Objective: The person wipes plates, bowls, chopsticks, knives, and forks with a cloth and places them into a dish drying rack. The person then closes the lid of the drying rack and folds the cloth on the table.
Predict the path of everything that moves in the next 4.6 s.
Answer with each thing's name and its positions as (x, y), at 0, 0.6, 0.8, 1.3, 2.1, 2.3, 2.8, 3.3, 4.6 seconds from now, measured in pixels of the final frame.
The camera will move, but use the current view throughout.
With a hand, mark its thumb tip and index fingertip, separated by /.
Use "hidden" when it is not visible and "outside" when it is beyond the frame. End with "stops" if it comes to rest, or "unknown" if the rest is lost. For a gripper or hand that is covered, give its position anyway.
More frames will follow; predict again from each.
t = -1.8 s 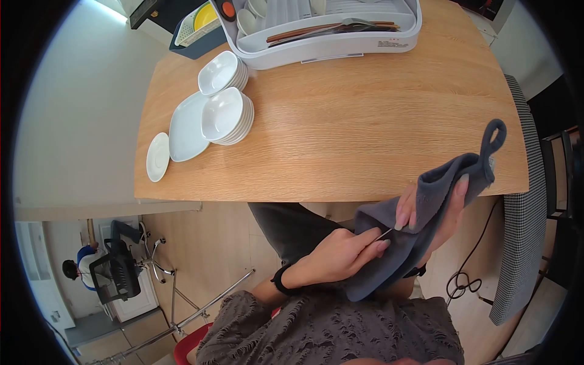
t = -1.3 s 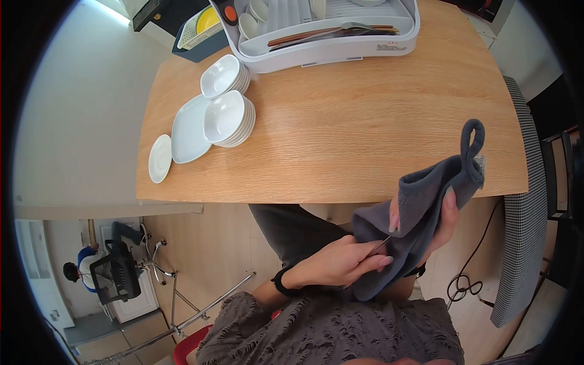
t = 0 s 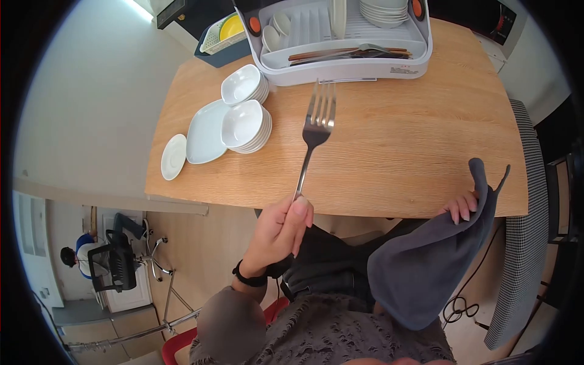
dark gray cloth: (431, 260) (426, 261) (427, 263) (429, 268) (415, 248) (405, 253) (391, 262) (403, 262) (346, 20)
metal fork: (309, 153) (339, 43) (345, 49) (355, 52) (346, 53) (346, 53) (346, 53) (346, 53) hidden
white square bowl: (243, 124) (243, 124) (243, 124) (243, 124) (243, 124) (243, 124) (266, 124) (342, 132) (339, 89)
white square bowl: (246, 129) (246, 129) (246, 129) (246, 129) (246, 129) (246, 129) (267, 131) (341, 139) (338, 132)
white square bowl: (249, 131) (249, 131) (249, 131) (249, 131) (249, 131) (249, 131) (272, 133) (343, 142) hidden
short stack of white square bowls: (252, 135) (252, 135) (252, 135) (252, 135) (252, 135) (252, 135) (273, 138) (342, 149) (340, 144)
left hand: (301, 202)/(306, 224) (302, 59)/(306, 59) (313, 50)/(315, 52) (327, 54)/(329, 50) (236, 162)/(216, 134) (240, 151)/(218, 126) (261, 142)/(241, 121) (323, 141)/(310, 118) (302, 38)/(291, 28)
right hand: (488, 206)/(483, 197) (470, 219)/(464, 224) (469, 223)/(463, 228) (464, 229)/(455, 236) (445, 179)/(432, 158) (405, 158)/(384, 139) (351, 130)/(323, 116) (449, 111)/(420, 86) (326, 26)/(335, 9)

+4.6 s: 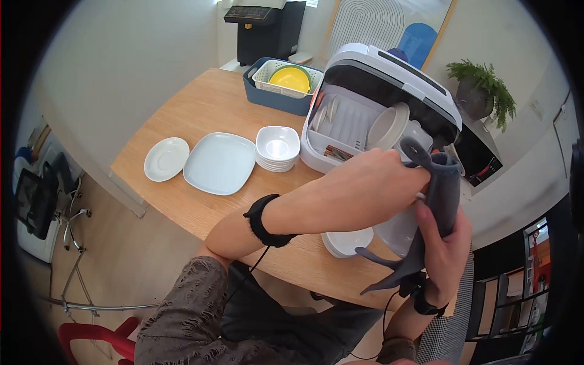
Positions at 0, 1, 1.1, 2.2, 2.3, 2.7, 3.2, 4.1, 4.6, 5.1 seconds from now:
dark gray cloth: (436, 205) (423, 174) (423, 174) (430, 184) (429, 181) (431, 183) (474, 200) (516, 235) (512, 242) (515, 245)
white square bowl: (400, 228) (406, 191) (401, 191) (408, 155) (416, 141) (406, 165) (402, 129) (399, 162) (382, 152) (387, 154)
left hand: (414, 201)/(411, 188) (401, 157)/(406, 151) (402, 158)/(402, 154) (409, 165)/(392, 169) (420, 155)/(403, 169) (418, 171)/(407, 170) (406, 129)/(401, 128) (403, 163)/(402, 166) (392, 154)/(388, 155) (396, 160)/(390, 156)
right hand: (429, 205)/(431, 189) (454, 157)/(443, 138) (443, 160)/(448, 136) (434, 166)/(439, 154) (437, 163)/(445, 149) (441, 175)/(449, 153) (519, 189)/(522, 181) (562, 238)/(547, 232) (557, 246)/(543, 238) (554, 249)/(542, 237)

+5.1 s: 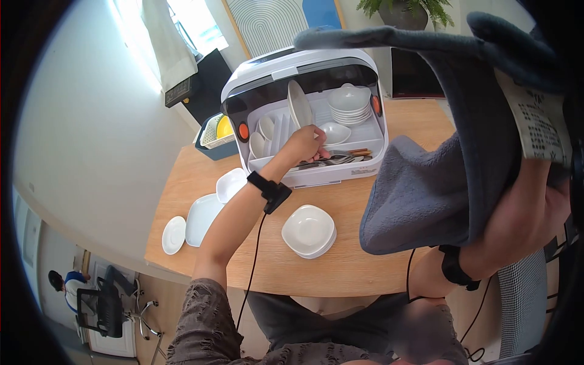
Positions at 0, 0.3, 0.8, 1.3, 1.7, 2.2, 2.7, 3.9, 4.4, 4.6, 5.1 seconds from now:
dark gray cloth: (461, 151) (439, 157) (367, 173) (374, 155) (343, 146) (290, 197) (288, 178) (300, 173) (295, 157) (301, 137) (312, 134)
white square bowl: (308, 229) (308, 229) (309, 223) (289, 178) (280, 181) (282, 183) (272, 195) hidden (273, 183) (267, 152) (271, 138)
left hand: (325, 138)/(323, 137) (317, 188)/(312, 173) (309, 211)/(315, 200) (279, 166)/(281, 156) (276, 163)/(276, 144) (283, 189)/(291, 161) (284, 172)/(294, 148) (277, 203)/(285, 200) (266, 175)/(277, 169) (264, 159)/(277, 147) (281, 162)/(292, 158)
right hand: (551, 97)/(521, 97) (530, 98)/(502, 96) (430, 91)/(426, 77) (393, 72)/(395, 69) (358, 79)/(338, 94) (273, 160)/(279, 149) (266, 126)/(287, 116) (300, 169)/(301, 151) (291, 149)/(290, 132) (291, 126)/(303, 107) (302, 129)/(315, 112)

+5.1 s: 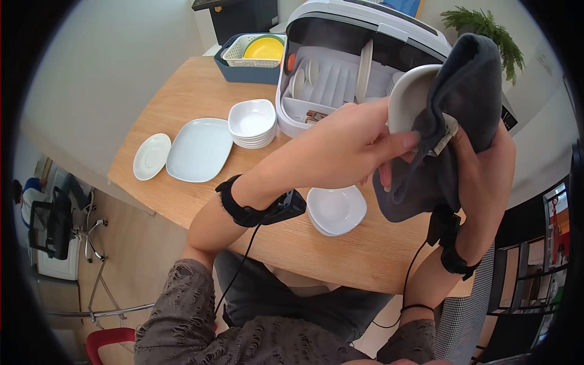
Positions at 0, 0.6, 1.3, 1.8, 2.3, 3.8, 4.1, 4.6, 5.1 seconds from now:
dark gray cloth: (447, 128) (453, 130) (521, 175) (540, 203) (538, 208) (506, 190) (502, 190) (492, 184) (457, 111)
white square bowl: (420, 105) (424, 94) (408, 135) (403, 104) (401, 112) (388, 110) (388, 110) (388, 110) hidden
white square bowl: (337, 207) (337, 207) (337, 207) (337, 207) (337, 207) (337, 207) (337, 207) (365, 185) (410, 172)
left hand: (416, 139)/(409, 136) (418, 127)/(415, 127) (394, 136)/(389, 134) (395, 111)/(393, 109) (391, 119)/(384, 104) (355, 201)/(367, 191) (354, 195)/(365, 188) (382, 167)/(388, 158) (401, 131)/(405, 113)
right hand: (449, 118)/(457, 107) (469, 105)/(460, 107) (571, 166)/(559, 144) unknown

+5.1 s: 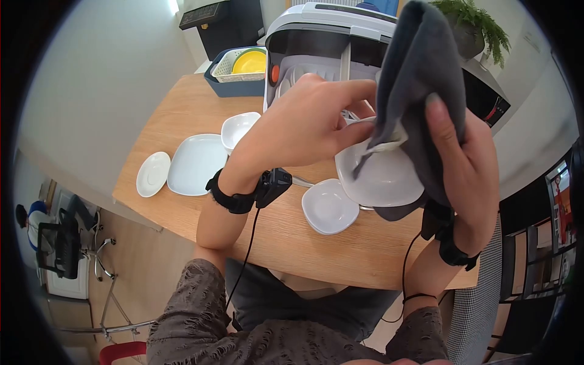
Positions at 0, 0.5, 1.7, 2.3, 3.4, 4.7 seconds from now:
dark gray cloth: (420, 100) (410, 127) (439, 87) (428, 89) (510, 158) (545, 186)
white square bowl: (380, 166) (378, 145) (387, 102) (365, 64) (390, 92) (394, 104)
left hand: (368, 128)/(371, 110) (378, 96)/(375, 81) (380, 89)/(380, 82) (365, 66)/(376, 77) (370, 97)/(376, 106) (391, 115)/(387, 104)
right hand: (431, 100)/(414, 108) (415, 109)/(417, 94) (427, 92)/(435, 84) (404, 101)/(429, 75) unknown

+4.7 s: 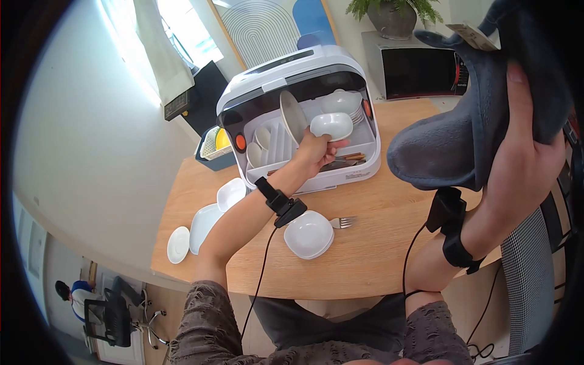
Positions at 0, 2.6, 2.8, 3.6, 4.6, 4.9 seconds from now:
dark gray cloth: (474, 114) hidden hidden (355, 138) (256, 137) (265, 126)
metal fork: (331, 224) (331, 224) (319, 221) (311, 185) (249, 188) (276, 174)
white square bowl: (331, 126) (319, 138) (319, 138) (319, 138) (319, 138) hidden
left hand: (330, 137)/(329, 129) (314, 209)/(316, 205) (301, 209)/(305, 208) (307, 188)/(308, 182) (278, 169)/(285, 164) (295, 182)/(301, 185)

